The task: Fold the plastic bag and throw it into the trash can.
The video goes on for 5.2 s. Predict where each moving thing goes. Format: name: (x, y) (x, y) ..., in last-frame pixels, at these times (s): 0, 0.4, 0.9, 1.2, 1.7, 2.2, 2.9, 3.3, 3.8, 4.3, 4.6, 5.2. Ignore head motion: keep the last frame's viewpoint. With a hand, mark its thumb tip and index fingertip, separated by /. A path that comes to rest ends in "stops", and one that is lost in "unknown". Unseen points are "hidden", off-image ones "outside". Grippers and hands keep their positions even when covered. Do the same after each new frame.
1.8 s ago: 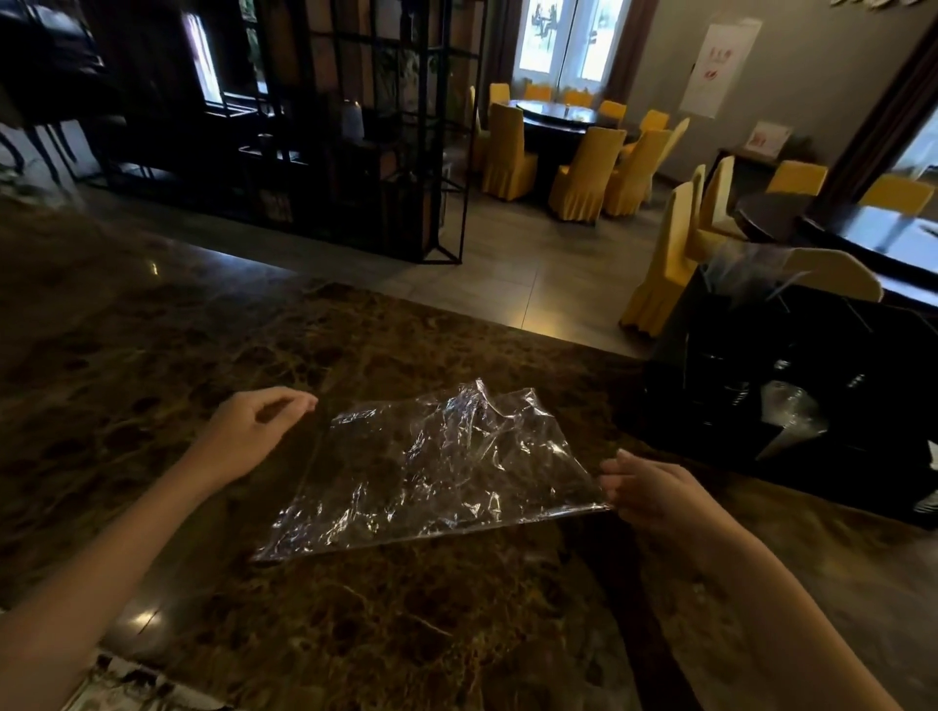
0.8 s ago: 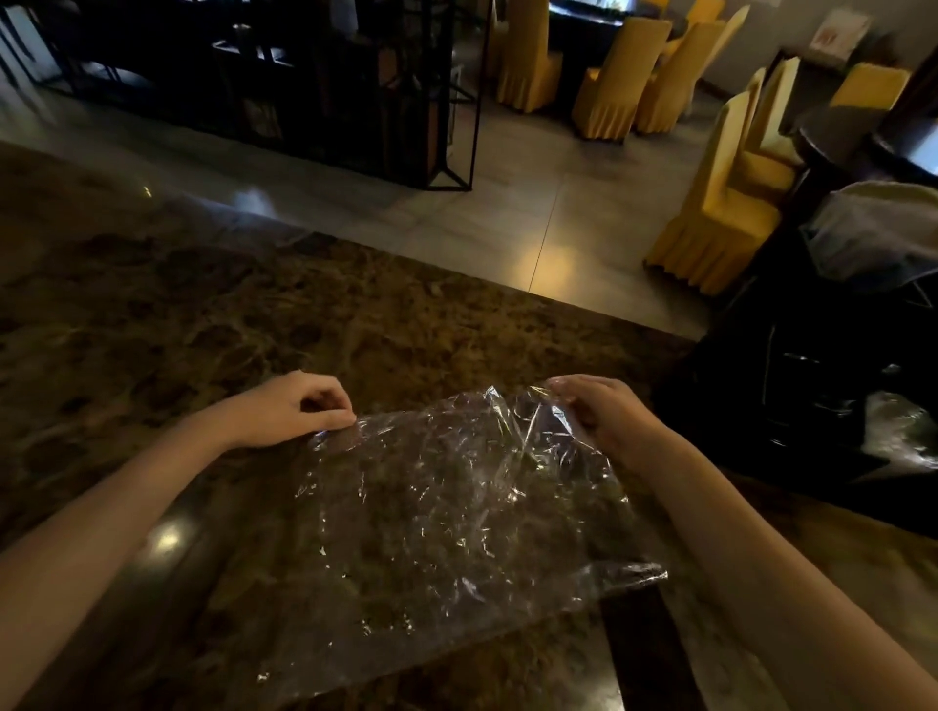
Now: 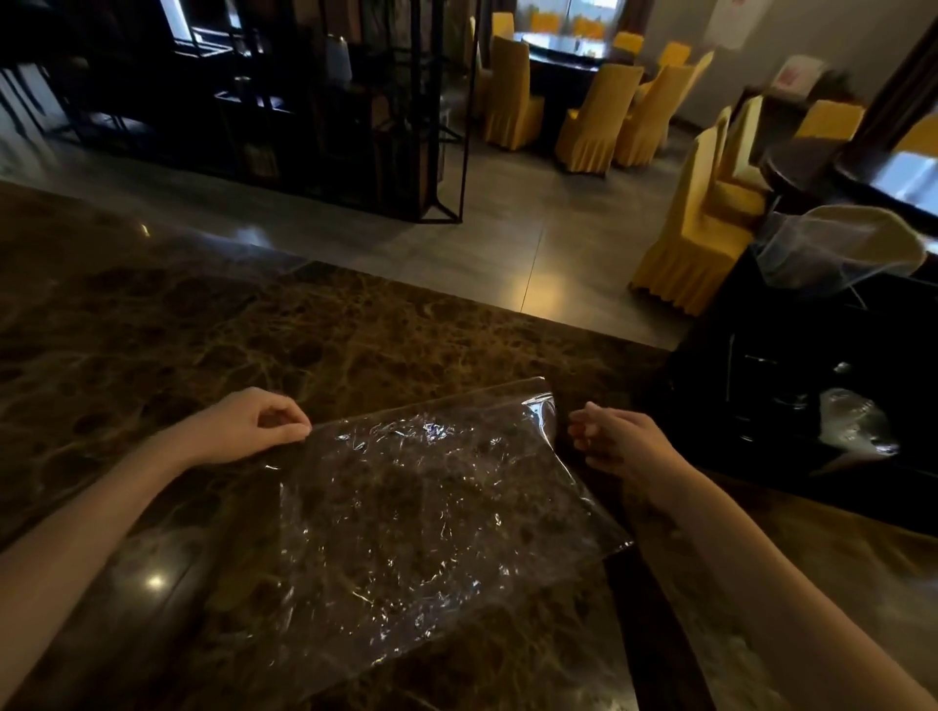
clear plastic bag: (418, 520) (426, 513) (444, 521) (433, 526) (409, 509) (452, 547) (479, 536) (464, 548) (509, 555) (507, 528) (495, 540) (502, 635)
left hand: (305, 434)/(310, 435) (444, 369)/(449, 370) (543, 383)/(545, 388) (542, 375)/(545, 379) (525, 477)/(505, 429) (429, 511)/(401, 462) (476, 465)/(463, 420) (397, 473)/(356, 453) (409, 512)/(409, 502) (399, 501)/(407, 485) (378, 486)/(388, 468) (371, 522)/(387, 539)
right hand: (587, 405)/(571, 420) (654, 468)/(620, 494) (636, 529)/(622, 552) (634, 554)/(622, 579) (540, 470)/(538, 432) (547, 507)/(530, 471) (547, 594)/(548, 544) (550, 504)/(558, 487) (599, 492)/(594, 475) (615, 511)/(610, 505) (624, 513)/(603, 497) (627, 538)/(601, 552)

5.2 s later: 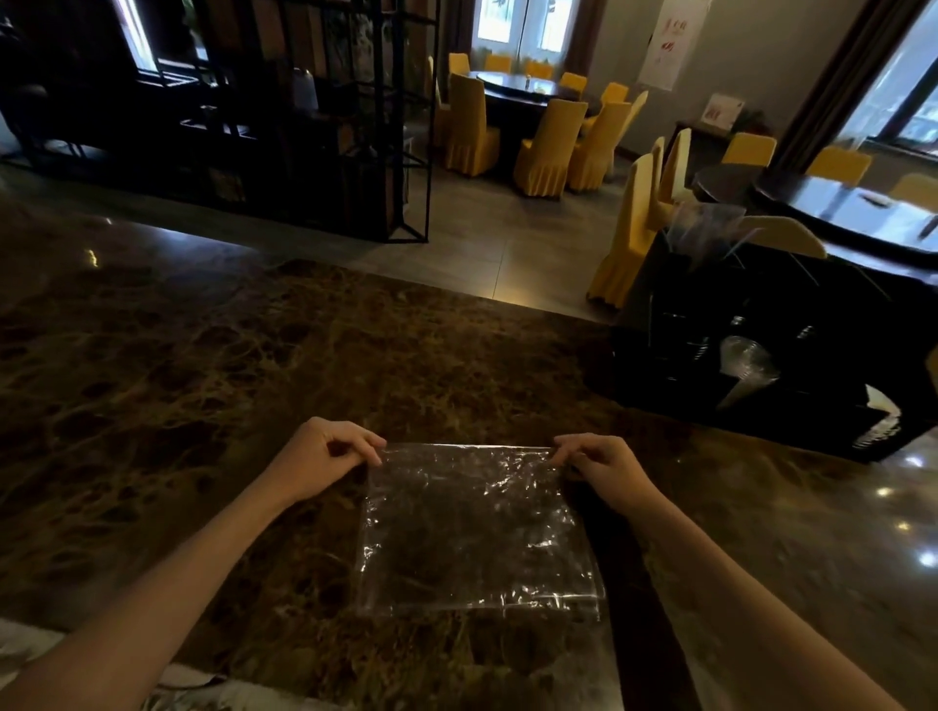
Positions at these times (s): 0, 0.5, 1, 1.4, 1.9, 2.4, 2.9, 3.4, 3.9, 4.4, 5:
clear plastic bag: (476, 525) (471, 532) (486, 534) (484, 539) (470, 531) (468, 488) (473, 492) (480, 538) (482, 561) (467, 574) (459, 575)
left hand: (362, 454)/(377, 463) (453, 478)/(446, 440) (434, 520)/(422, 459) (500, 473)/(483, 435) (484, 482)/(480, 471) (437, 452)/(441, 436) (416, 462)/(428, 448) (403, 464)/(418, 468) (476, 522)/(477, 476) (457, 549)/(457, 500) (476, 555)/(466, 497)
right hand: (576, 457)/(555, 466) (483, 481)/(487, 439) (558, 504)/(563, 458) (565, 507)/(570, 459) (620, 502)/(653, 463) (521, 512)/(517, 502) (540, 493)/(525, 489) (569, 499)/(548, 497) (516, 515)/(500, 486) (487, 552)/(502, 500) (522, 567)/(538, 511)

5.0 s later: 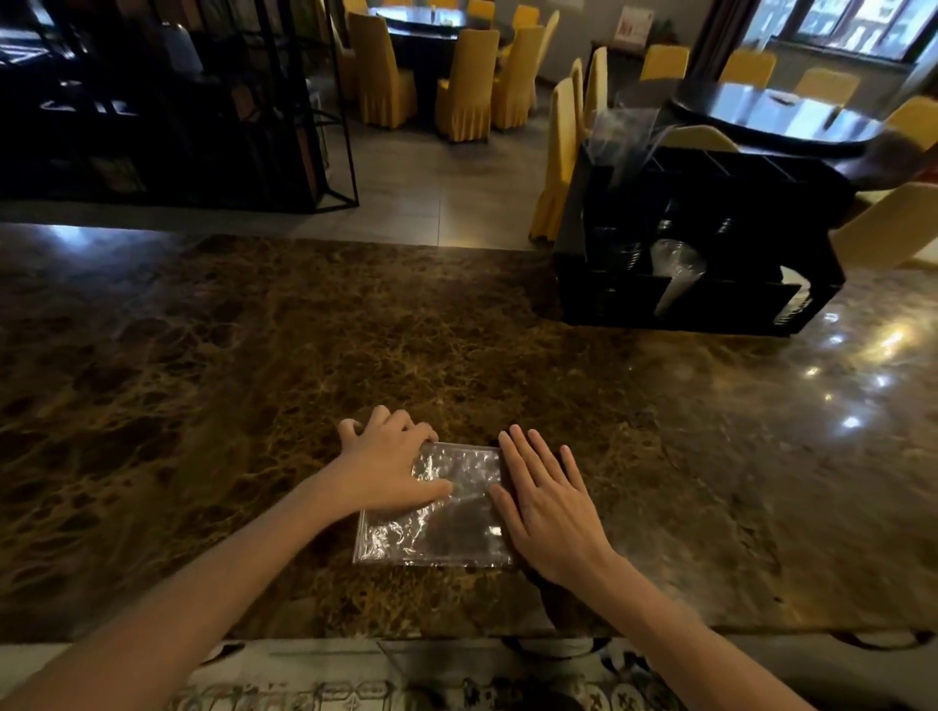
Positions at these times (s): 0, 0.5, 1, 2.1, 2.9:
clear plastic bag: (440, 504) (484, 493) (686, 523) outside outside
left hand: (452, 483)/(434, 436) (457, 460)/(456, 465) (624, 510)/(621, 498) outside outside
right hand: (496, 484)/(504, 432) (586, 492)/(612, 447) (686, 576)/(689, 587) outside outside

